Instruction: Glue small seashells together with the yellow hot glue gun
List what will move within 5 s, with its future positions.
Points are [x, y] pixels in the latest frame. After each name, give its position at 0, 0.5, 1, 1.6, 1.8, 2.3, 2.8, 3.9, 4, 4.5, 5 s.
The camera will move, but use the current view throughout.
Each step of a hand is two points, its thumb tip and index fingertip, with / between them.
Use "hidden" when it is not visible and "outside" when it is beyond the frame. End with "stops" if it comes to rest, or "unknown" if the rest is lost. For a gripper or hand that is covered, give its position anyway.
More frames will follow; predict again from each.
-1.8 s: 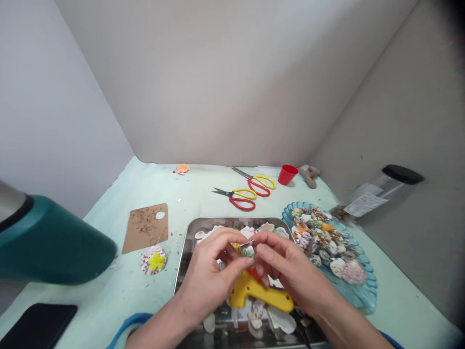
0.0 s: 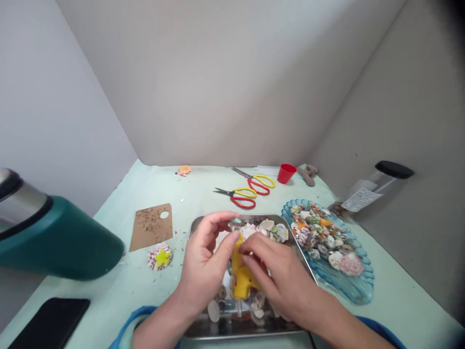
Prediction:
small green seashell: [237, 223] [259, 247] [251, 236] [253, 235] [253, 240] [257, 243] [255, 244] [256, 245] [255, 247] [257, 242] [260, 239]
left hand: [236, 234]/[236, 218] [252, 262]/[257, 236] [246, 250]/[252, 228] [247, 230]/[242, 231] [246, 231]/[246, 234] [253, 239]/[252, 234] [256, 247]/[252, 241] [255, 247]/[253, 238] [255, 247]/[251, 240] [255, 245]/[248, 236] [247, 251]/[260, 239]
right hand: [249, 258]/[242, 262] [218, 301]/[201, 306] unknown

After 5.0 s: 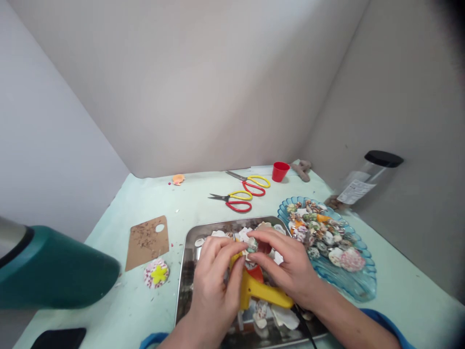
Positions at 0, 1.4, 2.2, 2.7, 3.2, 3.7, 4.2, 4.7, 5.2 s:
small green seashell: [251, 247] [249, 252] [248, 258] [248, 261] [249, 260] [250, 260] [252, 265] [249, 260] [252, 263]
left hand: [240, 261]/[251, 248] [243, 260]/[246, 254] [242, 266]/[246, 261] [245, 269]/[245, 265] [243, 269]/[245, 264] [245, 269]/[247, 263] [246, 271]/[251, 271] [243, 265]/[246, 264] [246, 270]/[254, 265]
right hand: [254, 252]/[247, 237] [252, 259]/[246, 243] [252, 262]/[246, 255] [253, 263]/[247, 254] [254, 264]/[248, 253] [255, 263]/[249, 253] [262, 261]/[251, 253] [330, 301]/[324, 294] [298, 294]/[283, 283]

